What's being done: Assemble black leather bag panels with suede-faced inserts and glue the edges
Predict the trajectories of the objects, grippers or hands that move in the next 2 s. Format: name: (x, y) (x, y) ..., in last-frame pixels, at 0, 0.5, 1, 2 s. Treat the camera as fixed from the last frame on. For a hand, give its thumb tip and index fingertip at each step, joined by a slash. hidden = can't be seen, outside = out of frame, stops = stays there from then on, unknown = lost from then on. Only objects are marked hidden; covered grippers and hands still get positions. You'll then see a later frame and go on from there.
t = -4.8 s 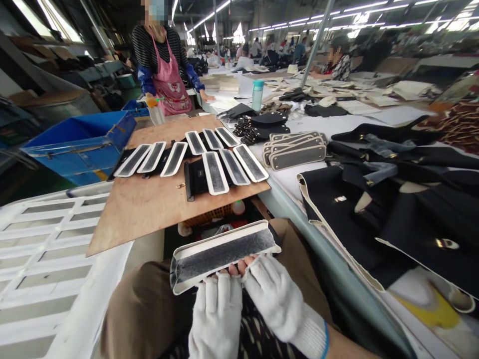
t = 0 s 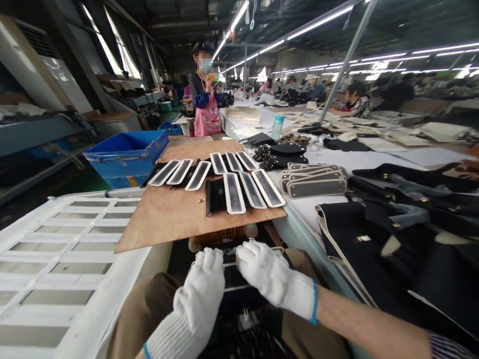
left hand: (205, 274)/(218, 263) (227, 262)/(219, 268) (221, 271)/(238, 264) (211, 261)/(217, 260)
right hand: (242, 256)/(243, 267) (264, 252)/(265, 263) (272, 254)/(266, 255) (251, 259)/(256, 263)

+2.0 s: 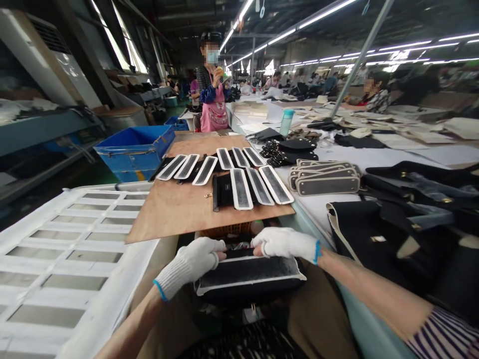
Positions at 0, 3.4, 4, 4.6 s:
black bag with white-edged grey base: (249, 273) (241, 277) stops
yellow scraper with curved notch: hidden hidden (345, 314) (325, 306)
left hand: (220, 254)/(226, 253) (285, 275)/(271, 248) (286, 279)/(273, 247) (280, 279)/(271, 250)

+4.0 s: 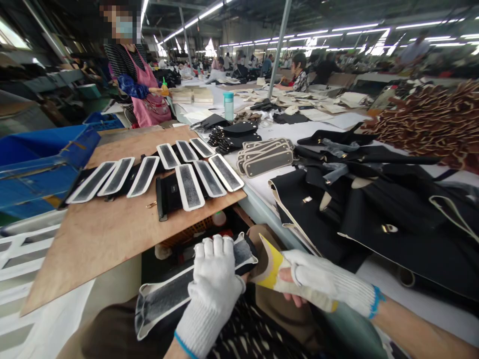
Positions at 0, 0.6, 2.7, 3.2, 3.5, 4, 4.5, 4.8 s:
yellow scraper with curved notch: (288, 277) (274, 277) (270, 288) (288, 264) (282, 260) (276, 252) (260, 228) (247, 224)
left hand: (240, 267)/(226, 241) (236, 268)/(225, 243) (229, 292)/(240, 275) (235, 314)/(240, 274) (235, 309)/(252, 276) (251, 297)/(255, 282) (235, 287)/(250, 275) (252, 270)/(253, 263)
right hand: (275, 272)/(280, 284) (260, 265)/(272, 285) (256, 268)/(263, 288) (282, 267)/(279, 260) (276, 264)/(282, 267) (273, 253)/(281, 250) (249, 220)/(258, 224) (231, 215)/(243, 219)

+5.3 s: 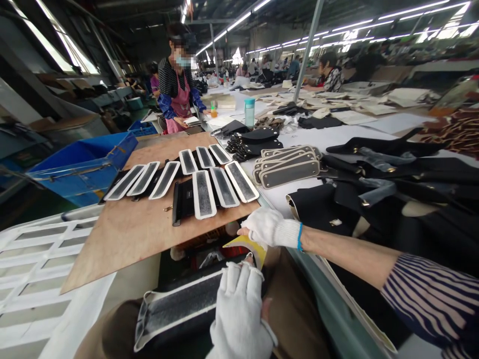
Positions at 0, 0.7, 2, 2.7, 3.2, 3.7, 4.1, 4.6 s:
black bag with white-edged grey base: (198, 302) (198, 303) (201, 305) (197, 302) (195, 306) (211, 295) (198, 302) (198, 302)
yellow scraper with curved notch: (254, 243) (257, 250) hidden (271, 259) (267, 260) (265, 259) (245, 258) (175, 268)
left hand: (261, 298)/(262, 274) (255, 323)/(232, 253) (250, 302)/(239, 263) (255, 314)/(252, 265) (248, 306)/(253, 271) (242, 296)/(260, 272) (206, 336)/(208, 316) (121, 308)/(141, 301)

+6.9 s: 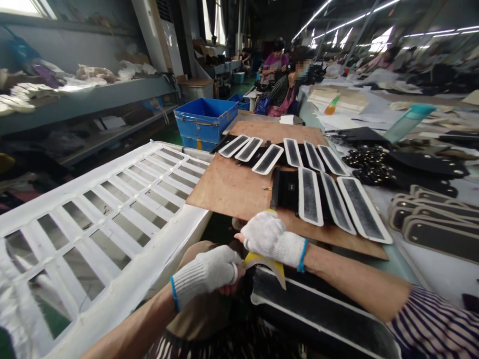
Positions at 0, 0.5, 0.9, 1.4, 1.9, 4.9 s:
black bag with white-edged grey base: (318, 313) (321, 314) (325, 322) (321, 324) (320, 318) hidden
yellow scraper with curved notch: (268, 255) (272, 261) (282, 273) (285, 278) hidden hidden
left hand: (242, 275)/(237, 289) (249, 280)/(241, 288) (255, 278)/(263, 265) (261, 268)/(262, 266) (257, 266)/(263, 258) unknown
right hand: (238, 235)/(252, 237) (243, 236)/(257, 239) (256, 239)/(270, 245) (262, 242)/(274, 250) unknown

